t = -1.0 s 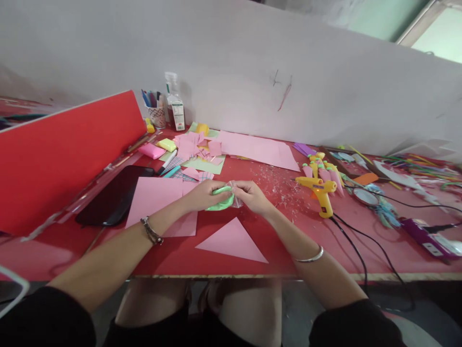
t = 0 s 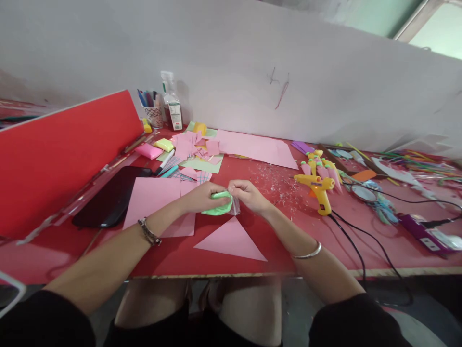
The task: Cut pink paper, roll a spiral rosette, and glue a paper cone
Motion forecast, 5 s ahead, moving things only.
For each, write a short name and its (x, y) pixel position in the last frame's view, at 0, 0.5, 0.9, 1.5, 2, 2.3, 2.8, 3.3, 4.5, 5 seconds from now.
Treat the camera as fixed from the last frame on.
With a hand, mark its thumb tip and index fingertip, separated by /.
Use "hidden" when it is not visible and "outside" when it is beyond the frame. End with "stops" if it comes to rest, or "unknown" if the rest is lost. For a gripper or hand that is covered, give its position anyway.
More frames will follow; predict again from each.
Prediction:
green clay packet: (221, 203) (207, 178) (178, 161) (169, 154) (167, 160) stops
folded pink paper triangle: (231, 241) (231, 241) (231, 241) (225, 239) (225, 236) (233, 256) (241, 231) (234, 255) (215, 304) (236, 245)
left hand: (229, 201)/(217, 205) (212, 167)/(201, 181) (177, 145)/(171, 161) (174, 159)/(169, 143) (228, 221)/(242, 203) (219, 309)/(242, 244) (222, 242)/(211, 258) (228, 248)/(224, 252) (217, 274)/(203, 284) (179, 242)/(188, 236)
right hand: (225, 189)/(233, 197) (231, 183)/(231, 191) (225, 195)/(227, 202) (226, 247)/(220, 211) (239, 239)/(228, 239) (247, 253)/(238, 256) (248, 252)/(245, 239) (247, 243)/(244, 253) (222, 272)/(227, 282) (255, 239)/(258, 252)

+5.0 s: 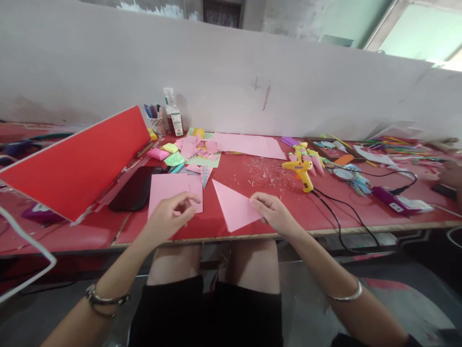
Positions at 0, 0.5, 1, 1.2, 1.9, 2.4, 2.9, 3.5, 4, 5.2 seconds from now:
folded pink paper triangle: (235, 207) (220, 217) (227, 211) (237, 205) (230, 205) (227, 214) stops
left hand: (195, 208)/(200, 207) (224, 212)/(230, 205) (228, 211)/(229, 212) (228, 213)/(231, 210) (221, 204)/(223, 205) (214, 217)/(219, 201) (215, 219)/(214, 223) (213, 215)/(204, 226) (206, 220)/(214, 221) (207, 218)/(204, 227)
right hand: (248, 201)/(252, 212) (231, 222)/(227, 216) (234, 211)/(230, 212) (239, 208)/(239, 218) (250, 200)/(247, 189) (243, 222)/(240, 228) (238, 215)/(245, 223) (240, 212)/(249, 220) (245, 215)/(242, 221) (243, 213)/(245, 223)

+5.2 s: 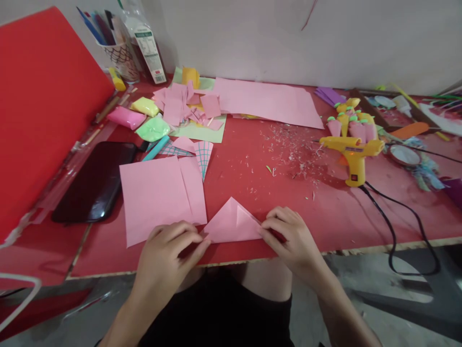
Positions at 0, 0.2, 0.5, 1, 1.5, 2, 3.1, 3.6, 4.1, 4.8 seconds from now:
folded pink paper triangle: (233, 224) (233, 223) (233, 224) (232, 223) (230, 222) (230, 223) (227, 215) (231, 220) (228, 223) (227, 225)
left hand: (206, 237)/(202, 247) (205, 235)/(199, 247) (208, 231)/(197, 246) (206, 227)/(194, 247) (204, 225)/(194, 242) (204, 232)/(198, 233) (253, 288)/(255, 232) (211, 296)/(222, 239) (185, 290)/(196, 243) (181, 281)/(196, 244)
right hand: (260, 227)/(261, 236) (258, 225)/(263, 236) (257, 221)/(265, 234) (254, 215)/(268, 231) (254, 211)/(266, 229) (255, 213)/(264, 229) (253, 213)/(260, 225) (256, 213)/(262, 227) (258, 212)/(263, 225) (231, 272)/(232, 237)

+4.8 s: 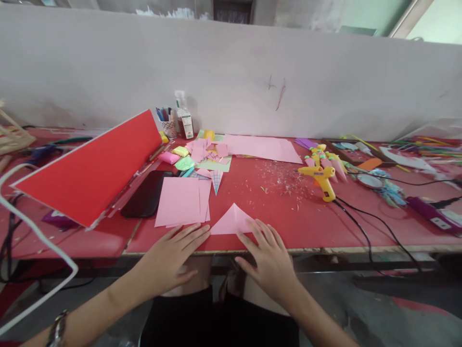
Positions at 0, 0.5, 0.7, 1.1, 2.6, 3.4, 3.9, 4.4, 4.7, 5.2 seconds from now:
folded pink paper triangle: (233, 222) (236, 222) (236, 223) (234, 229) (264, 221) (238, 249) (253, 234) (239, 234) (242, 249) (229, 237)
stack of square pink sheets: (183, 200) (183, 200) (183, 200) (183, 200) (195, 212) (188, 222) stops
left hand: (197, 268)/(211, 234) (197, 268)/(212, 234) (199, 271)/(212, 234) (204, 256)/(213, 244) (175, 228)/(195, 219) (233, 228)/(228, 235) (190, 205)/(188, 213) (235, 228)/(219, 258) (234, 235)/(219, 266) (213, 234)/(203, 263)
right hand: (236, 256)/(237, 232) (262, 251)/(260, 230) (268, 251)/(264, 231) (247, 258)/(242, 230) (280, 229)/(274, 233) (237, 230)/(237, 238) (261, 220)/(264, 229) (244, 223)/(243, 226) (248, 230)/(245, 238) (261, 218)/(256, 221)

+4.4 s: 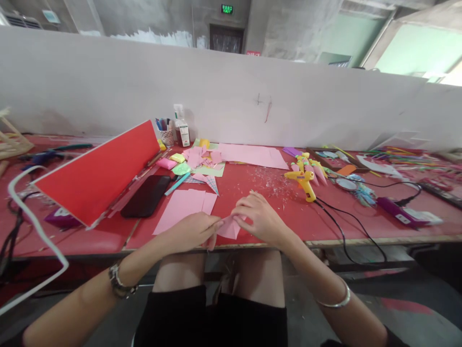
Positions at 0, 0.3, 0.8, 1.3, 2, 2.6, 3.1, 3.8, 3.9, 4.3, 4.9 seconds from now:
folded pink paper triangle: (230, 227) (232, 240) (221, 229) (219, 249) (229, 215) (212, 222) (216, 222) (220, 197) (221, 184) (225, 164) (223, 165)
left hand: (226, 221)/(212, 249) (225, 227)/(211, 256) (207, 226)/(197, 253) (215, 228)/(210, 238) (190, 212)/(197, 206) (214, 228)/(220, 210) (214, 220)/(220, 218) (207, 193)/(207, 196) (207, 182)/(207, 185) (223, 167)/(221, 172) (221, 171)/(219, 176)
right hand: (234, 217)/(233, 221) (237, 224)/(235, 231) (248, 212)/(244, 216) (220, 230)/(229, 240) (243, 210)/(250, 224) (223, 220)/(229, 231) (222, 232)/(219, 212) (239, 209)/(232, 197) (239, 190)/(234, 188) (233, 164)/(240, 170) (228, 172)/(229, 175)

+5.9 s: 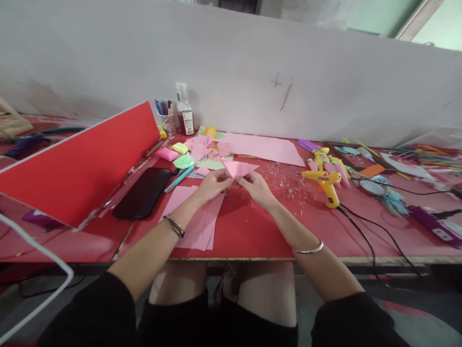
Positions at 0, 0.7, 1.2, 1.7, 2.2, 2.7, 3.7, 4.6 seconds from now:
folded pink paper triangle: (238, 170) (231, 174) (228, 176) (230, 176) (230, 172) (234, 176) (235, 172) (232, 168)
left hand: (234, 181)/(232, 182) (239, 179)/(235, 189) (240, 179)/(237, 189) (235, 173)/(231, 195) (233, 173)/(225, 193) (239, 177)/(226, 194) (230, 169)/(222, 186) (228, 167)/(219, 183)
right hand: (234, 178)/(234, 179) (236, 177)/(234, 183) (239, 174)/(243, 175) (239, 174)/(245, 177) (236, 176)/(239, 180) (236, 175)/(240, 182) (240, 175)/(237, 161) (244, 175)/(237, 169)

